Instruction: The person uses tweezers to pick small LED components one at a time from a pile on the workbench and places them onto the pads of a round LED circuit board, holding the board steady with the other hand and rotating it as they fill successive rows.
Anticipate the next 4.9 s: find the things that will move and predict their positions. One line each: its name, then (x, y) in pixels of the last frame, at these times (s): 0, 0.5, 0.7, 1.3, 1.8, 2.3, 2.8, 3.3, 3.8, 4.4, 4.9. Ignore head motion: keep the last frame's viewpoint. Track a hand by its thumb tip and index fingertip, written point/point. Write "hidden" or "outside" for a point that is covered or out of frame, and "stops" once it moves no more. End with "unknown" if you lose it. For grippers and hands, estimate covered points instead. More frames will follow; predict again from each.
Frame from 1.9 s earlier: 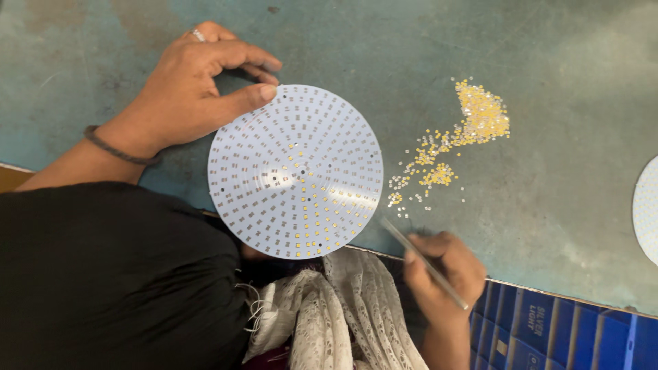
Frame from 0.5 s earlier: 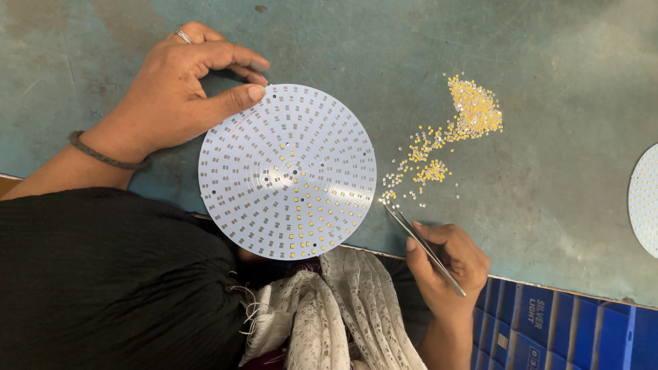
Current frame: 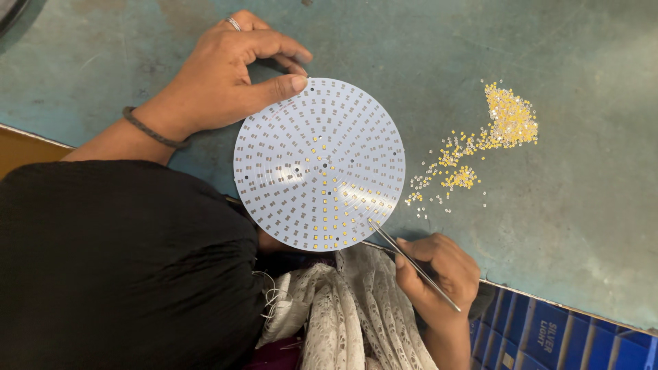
metal tweezers: (415, 265) (439, 260) (455, 252) (406, 262) (457, 248) (459, 245) (456, 245) (395, 270) (393, 287) (457, 253) (442, 258)
right hand: (398, 251)/(412, 256) (423, 242)/(432, 239) (442, 237)/(451, 233) (389, 248)/(401, 248) (440, 231)/(449, 226) (445, 230)/(452, 225) (444, 230)/(450, 226) (381, 253)/(394, 256) (376, 266)/(394, 274) (445, 234)/(451, 233) (431, 239)/(440, 235)

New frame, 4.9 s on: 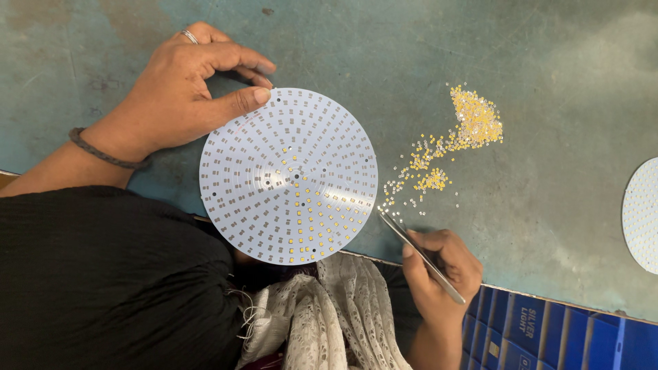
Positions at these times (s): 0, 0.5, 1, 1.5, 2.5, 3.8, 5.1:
round white LED circuit board: (289, 176) (293, 174) (295, 172) (291, 176) (296, 172) (272, 155) (286, 137)
metal tweezers: (422, 257) (425, 259) (384, 278) (426, 243) (394, 289) (422, 254) hidden
left hand: (266, 102)/(266, 74) (268, 98)/(268, 71) (271, 100)/(271, 70) (268, 100)/(267, 73) (273, 97)/(273, 68) (180, 30)/(192, 31) (64, 65)/(91, 37)
right hand: (409, 239)/(418, 235) (409, 240)/(418, 242) (365, 263)/(384, 267) (412, 227)/(419, 224) (374, 272)/(389, 271) (424, 256)/(412, 252) (417, 282)/(402, 268)

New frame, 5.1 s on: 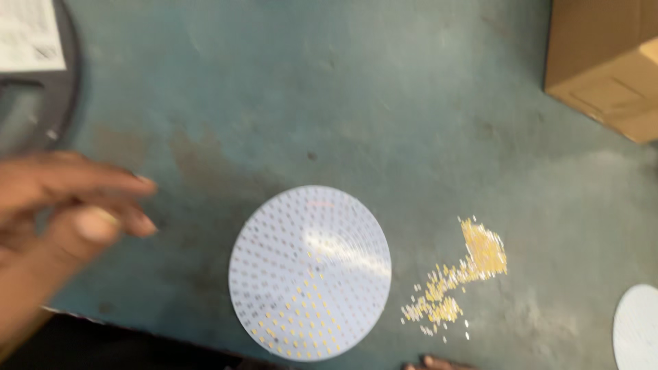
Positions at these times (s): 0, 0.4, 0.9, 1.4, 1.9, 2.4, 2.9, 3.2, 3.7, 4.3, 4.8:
metal tweezers: hidden (419, 337) (389, 324) (403, 306) (441, 308) (517, 339) (522, 338) (519, 316) (524, 296) (523, 356) (419, 303)
left hand: (126, 200)/(151, 169) (243, 309)/(245, 282) (189, 325)/(148, 308) (271, 342)/(226, 317) (304, 337)/(289, 311) (266, 329)/(270, 297) outside outside outside (406, 301)/(449, 252) (313, 146)/(324, 125)
right hand: outside/(397, 360) (417, 361)/(398, 345) (385, 338)/(370, 315) (380, 329)/(385, 297) (417, 312)/(423, 295) (513, 334)/(509, 300) (516, 332)/(506, 313) (509, 317)/(501, 300) (505, 287)/(505, 260) (523, 336)/(522, 305) (406, 317)/(394, 282)

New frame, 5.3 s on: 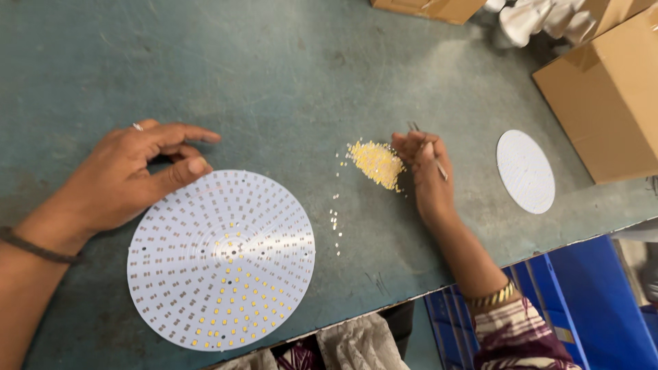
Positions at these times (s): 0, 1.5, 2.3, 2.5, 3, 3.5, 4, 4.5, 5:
round white LED circuit board: (222, 259) (224, 265) (231, 278) (231, 278) (232, 276) (226, 276) (227, 275) (231, 279) (233, 281)
metal tweezers: (429, 151) (386, 302) (387, 287) (348, 290) (334, 291) (402, 278) (399, 281) (382, 278) (342, 297)
pile of small yellow LED components: (376, 164) (355, 184) stops
left hand: (207, 171)/(212, 142) (250, 190)/(251, 156) (266, 185)/(265, 160) (271, 181)/(268, 160) (273, 181)/(268, 161) (254, 194)/(256, 165) (252, 197)/(253, 165) (267, 191)/(267, 164) (274, 197)/(275, 167)
right hand: (430, 144)/(411, 137) (365, 292)/(374, 289) (356, 271)/(364, 266) (326, 282)/(336, 275) (306, 285)/(316, 275) (383, 264)/(387, 262) (379, 267)/(384, 262) (355, 267)/(366, 264) (314, 289)/(328, 284)

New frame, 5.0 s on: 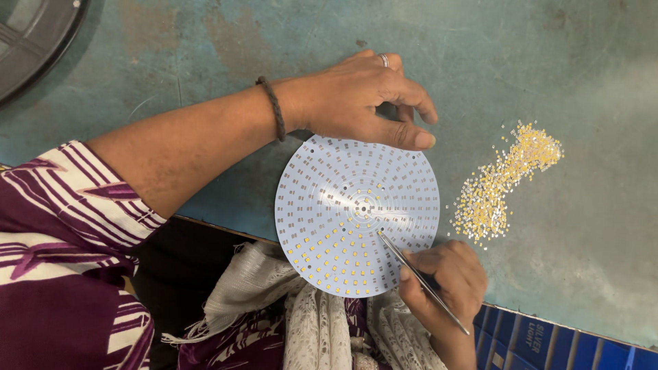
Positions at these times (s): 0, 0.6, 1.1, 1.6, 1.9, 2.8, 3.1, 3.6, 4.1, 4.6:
round white LED circuit board: (357, 214) (346, 213) (344, 213) (344, 213) (344, 212) (358, 218) (357, 218) (346, 215) (345, 214) (355, 216)
metal tweezers: (424, 283) (487, 295) (474, 292) (476, 294) (476, 294) (437, 263) (431, 264) (506, 285) (492, 282) (468, 281)
left hand: (420, 153)/(421, 124) (401, 156)/(413, 123) (397, 159)/(408, 125) (396, 160)/(408, 126) (396, 161)/(408, 126) (424, 165)/(425, 132) (422, 167)/(425, 133) (402, 167)/(416, 133) (398, 170)/(412, 135) (415, 164)/(422, 131)
right hand: (399, 260)/(415, 263) (472, 268)/(478, 271) (461, 269)/(470, 269) (463, 269)/(470, 269) (464, 271)/(472, 271) (409, 251)/(422, 245) (401, 251)/(415, 246) (480, 258)/(489, 258) (470, 261)/(479, 263) (441, 260)/(455, 262)

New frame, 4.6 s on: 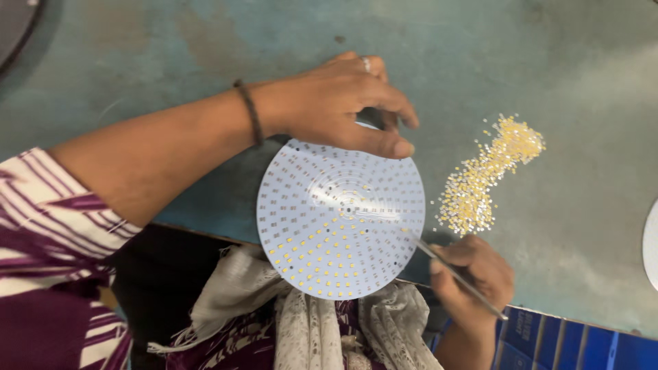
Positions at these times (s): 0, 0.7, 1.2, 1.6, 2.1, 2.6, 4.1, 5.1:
round white LED circuit board: (341, 214) (344, 214) (338, 214) (329, 212) (328, 212) (328, 211) (341, 212) (329, 211)
metal tweezers: (455, 273) (437, 247) (510, 252) (474, 284) (458, 283) (462, 283) (442, 242) (489, 285)
left hand: (398, 160)/(405, 126) (407, 163)/(408, 127) (396, 163)/(403, 130) (379, 165)/(395, 129) (377, 165)/(392, 129) (377, 166)/(391, 130) (402, 165)/(406, 129) (380, 166)/(394, 131)
right hand: (429, 255)/(442, 255) (408, 249)/(416, 234) (490, 230)/(495, 228) (458, 263)/(465, 261) (437, 265)/(449, 264) (438, 263)/(449, 260) (423, 246)/(426, 234) (467, 264)/(472, 261)

